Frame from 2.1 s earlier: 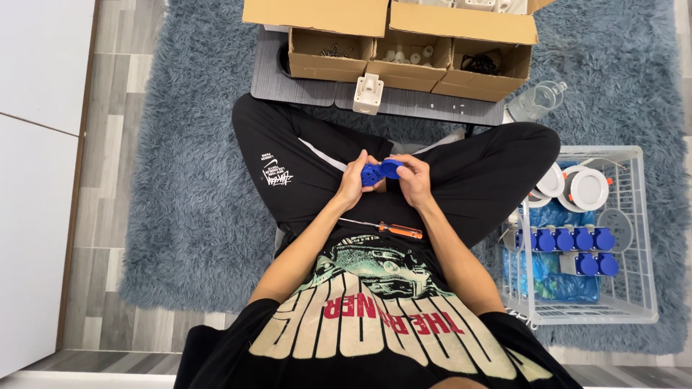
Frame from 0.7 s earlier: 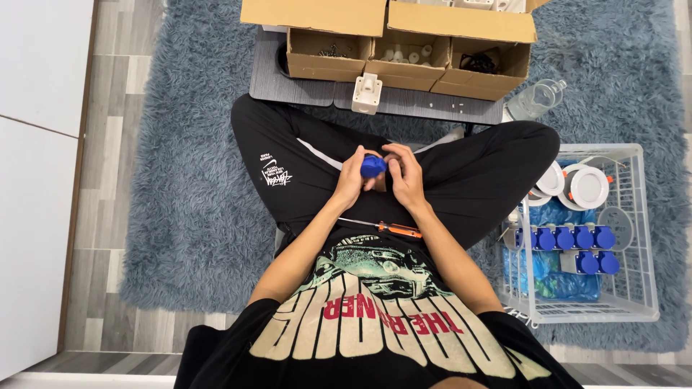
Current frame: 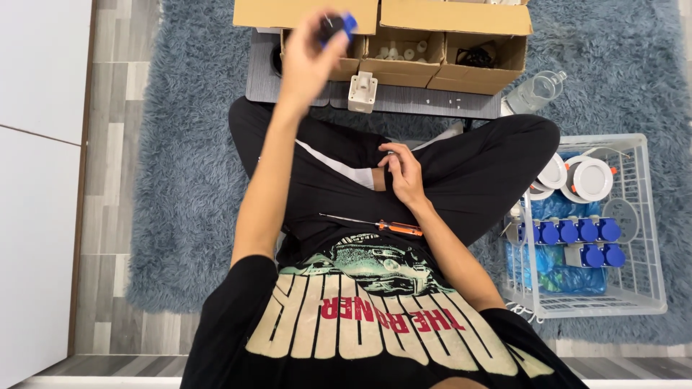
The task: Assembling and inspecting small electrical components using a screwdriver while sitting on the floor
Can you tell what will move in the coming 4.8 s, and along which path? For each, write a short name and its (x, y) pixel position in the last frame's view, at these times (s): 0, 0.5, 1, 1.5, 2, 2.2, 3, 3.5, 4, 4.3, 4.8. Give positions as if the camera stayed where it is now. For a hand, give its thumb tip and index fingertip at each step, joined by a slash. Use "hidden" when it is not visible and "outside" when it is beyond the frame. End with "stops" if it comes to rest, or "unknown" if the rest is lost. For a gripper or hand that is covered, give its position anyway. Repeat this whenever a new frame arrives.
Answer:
white plastic socket housing: (362, 92) (362, 92) (362, 92) (363, 90) (362, 100) (363, 99) (373, 98) (377, 101) (381, 103) stops
left hand: (344, 40)/(335, 11) (316, 2)/outside (358, 103)/(347, 79) (377, 107)/(359, 70) (375, 115)/(358, 77) (377, 114)/(358, 77) (390, 116)/(367, 78) (388, 117)/(373, 80) (382, 120)/(376, 83) (382, 121)/(375, 84) (387, 124)/(376, 84)
right hand: (389, 156)/(381, 146) (387, 158)/(382, 146) (395, 128)/(398, 118) (388, 118)/(392, 100) (413, 117)/(421, 103) (431, 113)/(438, 98) (413, 114)/(419, 109) (418, 117)/(419, 113) (418, 116)/(418, 111) (420, 115)/(420, 109) (422, 112)/(420, 106)

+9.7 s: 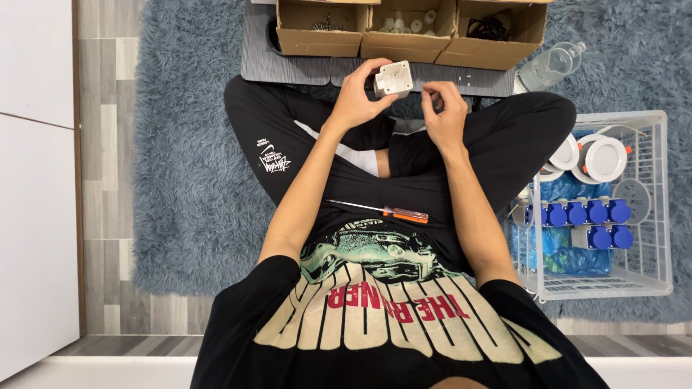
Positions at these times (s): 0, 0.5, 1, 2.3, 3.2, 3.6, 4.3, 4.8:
right hand: (425, 94)/(424, 87) (424, 95)/(423, 90) (389, 76)/(386, 71) (394, 72)/(387, 67) (392, 72)/(386, 68) (392, 73)/(386, 69) (396, 77)/(392, 72) (411, 71)/(414, 65)

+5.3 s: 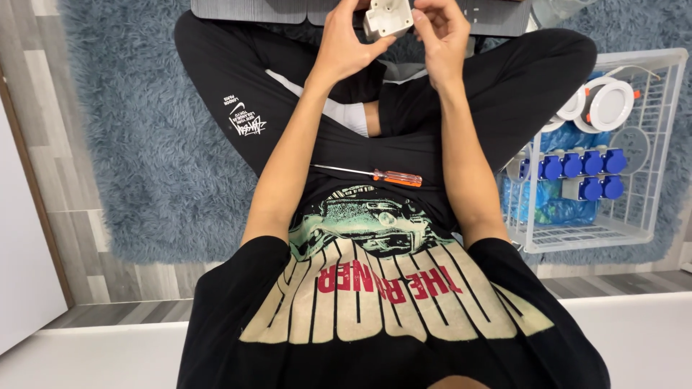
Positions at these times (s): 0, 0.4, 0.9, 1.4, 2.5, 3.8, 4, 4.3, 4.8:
white plastic socket housing: (389, 16) (391, 22) (383, 3) (391, 0) (379, 2) stops
left hand: (390, 41)/outside (393, 42)/outside (387, 27)/outside (389, 28)/outside stops
right hand: (415, 15)/(417, 6) (412, 19)/(412, 8) (424, 4)/outside outside outside outside stops

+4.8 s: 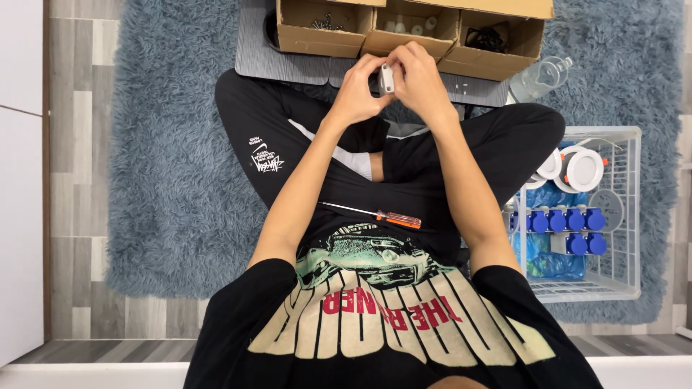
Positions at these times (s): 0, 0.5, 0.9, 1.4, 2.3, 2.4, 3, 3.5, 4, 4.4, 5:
right hand: (396, 64)/(391, 64) (396, 66)/(391, 65) (397, 65)/(391, 65) (396, 66)/(390, 65) (397, 68)/(391, 66) (397, 67)/(391, 65) (396, 66)/(391, 65) (396, 66)/(390, 66) (397, 66)/(391, 65) (413, 73)/(408, 65) (409, 87)/(406, 82)

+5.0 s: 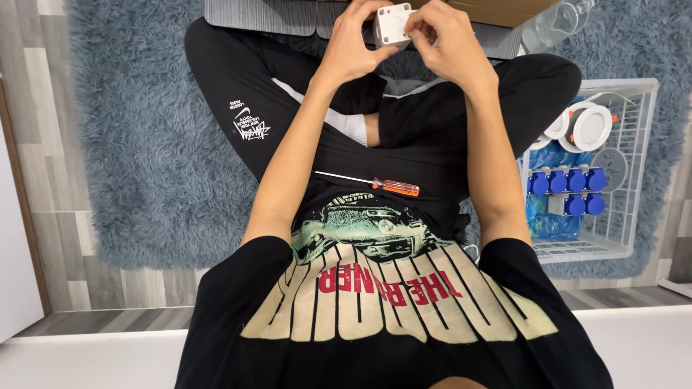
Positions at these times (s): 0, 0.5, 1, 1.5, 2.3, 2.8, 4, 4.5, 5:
white plastic socket housing: (394, 25) (393, 26) (352, 52) (375, 80) (374, 97) (365, 103) (372, 100) stops
left hand: (394, 51)/(390, 8) (392, 48)/(387, 7) (348, 40)/(354, 17) (377, 99)/(369, 64) (373, 113)/(375, 75) (367, 106)/(367, 80) (367, 111)/(367, 73) (362, 102)/(368, 75) (373, 123)/(370, 78)
right hand: (414, 35)/(410, 29) (419, 27)/(416, 21) (420, 26)/(415, 22) (393, 76)/(385, 52) (386, 100)/(387, 69) (371, 123)/(381, 70) (381, 121)/(389, 75) (379, 121)/(388, 78) (387, 105)/(384, 75)

